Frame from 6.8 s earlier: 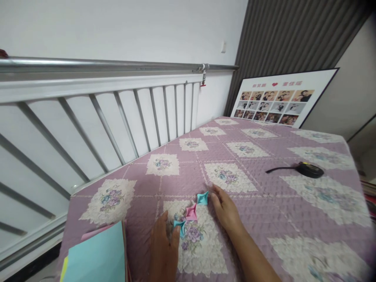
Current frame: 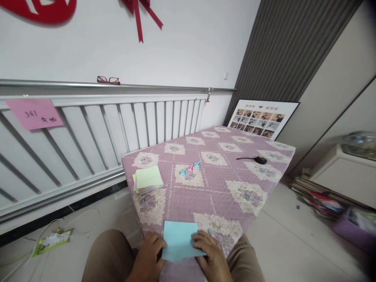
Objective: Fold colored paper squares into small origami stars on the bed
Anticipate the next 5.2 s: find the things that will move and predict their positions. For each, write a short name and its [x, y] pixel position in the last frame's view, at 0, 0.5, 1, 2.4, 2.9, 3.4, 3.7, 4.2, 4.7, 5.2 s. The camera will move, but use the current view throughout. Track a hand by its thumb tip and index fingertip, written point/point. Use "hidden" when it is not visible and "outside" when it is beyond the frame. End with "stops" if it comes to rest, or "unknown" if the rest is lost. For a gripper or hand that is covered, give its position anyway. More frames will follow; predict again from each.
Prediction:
light blue paper square: [180, 240] [181, 232] [181, 231] [182, 231] [183, 232] [176, 232] [177, 231] [175, 231] [174, 230] [178, 233]
left hand: [160, 258]/[167, 248] [163, 234]/[161, 235] [184, 273]/[186, 237] [183, 279]/[189, 241] [185, 277]/[189, 242] [186, 274]/[189, 241] [186, 273]/[189, 240] [186, 275]/[188, 240] [185, 276]/[187, 238] [176, 268]/[177, 231]
right hand: [196, 252]/[192, 247] [195, 233]/[196, 223] [195, 232]/[197, 220] [191, 223]/[191, 226] unknown

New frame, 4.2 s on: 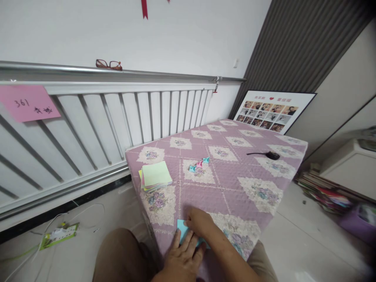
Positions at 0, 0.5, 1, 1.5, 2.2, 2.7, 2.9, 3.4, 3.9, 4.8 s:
light blue paper square: [189, 233] [188, 233] [193, 236] [198, 236] [196, 234] [195, 232] [195, 231] [195, 235] stops
left hand: outside/[205, 243] outside/[203, 242] [193, 275]/[191, 233] [191, 275]/[192, 234] [184, 249]/[188, 233] [185, 241]/[185, 233] [184, 242]/[185, 232] [180, 242]/[182, 233] [179, 243]/[180, 231] [177, 243]/[179, 231]
right hand: [188, 224]/[188, 223] [189, 223]/[188, 223] [185, 221]/[189, 219] [204, 222]/[205, 219] [202, 242]/[199, 245] [197, 242]/[197, 243] [194, 243]/[197, 243] [207, 246]/[211, 248] [224, 242]/[225, 245] [208, 265]/[209, 232]

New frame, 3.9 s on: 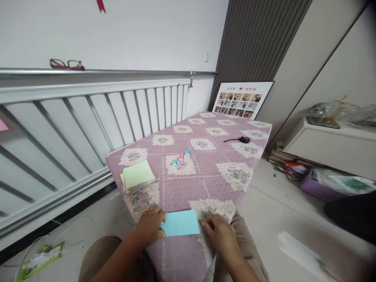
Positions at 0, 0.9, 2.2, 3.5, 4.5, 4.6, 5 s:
light blue paper square: [180, 223] [178, 224] [180, 220] [178, 236] [177, 230] stops
left hand: [163, 234]/[164, 223] [162, 234]/[164, 223] [166, 232]/[168, 232] [164, 249]/[172, 246] [168, 235]/[167, 242] stops
right hand: [203, 223]/[205, 225] [191, 246]/[191, 217] [176, 232]/[174, 231] [192, 247]/[184, 243] [185, 231]/[189, 238] stops

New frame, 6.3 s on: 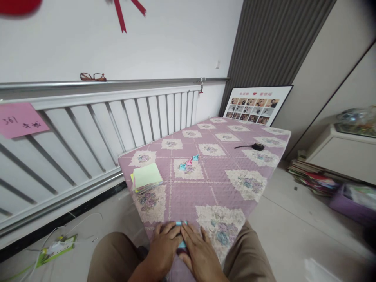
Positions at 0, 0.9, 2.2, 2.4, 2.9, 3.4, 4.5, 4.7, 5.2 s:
light blue paper square: [182, 234] [182, 234] [181, 233] [182, 233] [182, 233] [179, 238] [173, 240] [172, 239] [176, 235]
left hand: [180, 243]/[189, 235] [169, 243]/[179, 226] [175, 246]/[183, 237] [179, 244]/[183, 243] [174, 241]/[179, 242] [168, 248]/[174, 245] [157, 251]/[166, 246] [156, 250]/[162, 243] [160, 242]/[165, 235]
right hand: [185, 251]/[179, 228] [192, 278]/[185, 242] [185, 243]/[182, 226] [186, 241]/[182, 226] [187, 238]/[184, 225] [187, 236]/[186, 230] [185, 259]/[180, 235] [186, 255]/[180, 233] [194, 243]/[184, 237]

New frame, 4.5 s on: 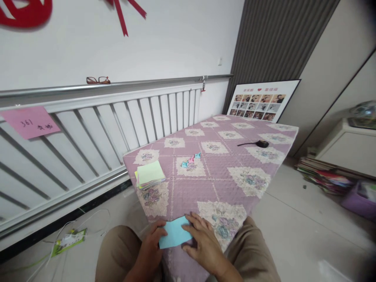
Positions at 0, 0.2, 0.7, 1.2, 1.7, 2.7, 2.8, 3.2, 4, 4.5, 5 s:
light blue paper square: [175, 233] [174, 232] [178, 228] [176, 228] [177, 229] [174, 227] [174, 227] [175, 227] [176, 226] [179, 228] [182, 227]
left hand: [160, 242]/[168, 238] [159, 242]/[164, 235] [163, 235]/[167, 227] [156, 238]/[168, 227] [173, 243]/[178, 238] [173, 238]/[175, 242] [173, 238]/[175, 242] [175, 237]/[175, 241] [175, 235]/[181, 230] [178, 237]/[185, 226] [177, 240]/[185, 226]
right hand: [187, 250]/[182, 228] [188, 247]/[182, 227] [195, 236]/[186, 230] [194, 238]/[187, 237] [192, 242]/[187, 242] [188, 225]/[190, 229] [187, 224]/[191, 229] [187, 224]/[191, 228] [188, 224]/[190, 228] [194, 223]/[194, 217] [183, 239]/[177, 234]

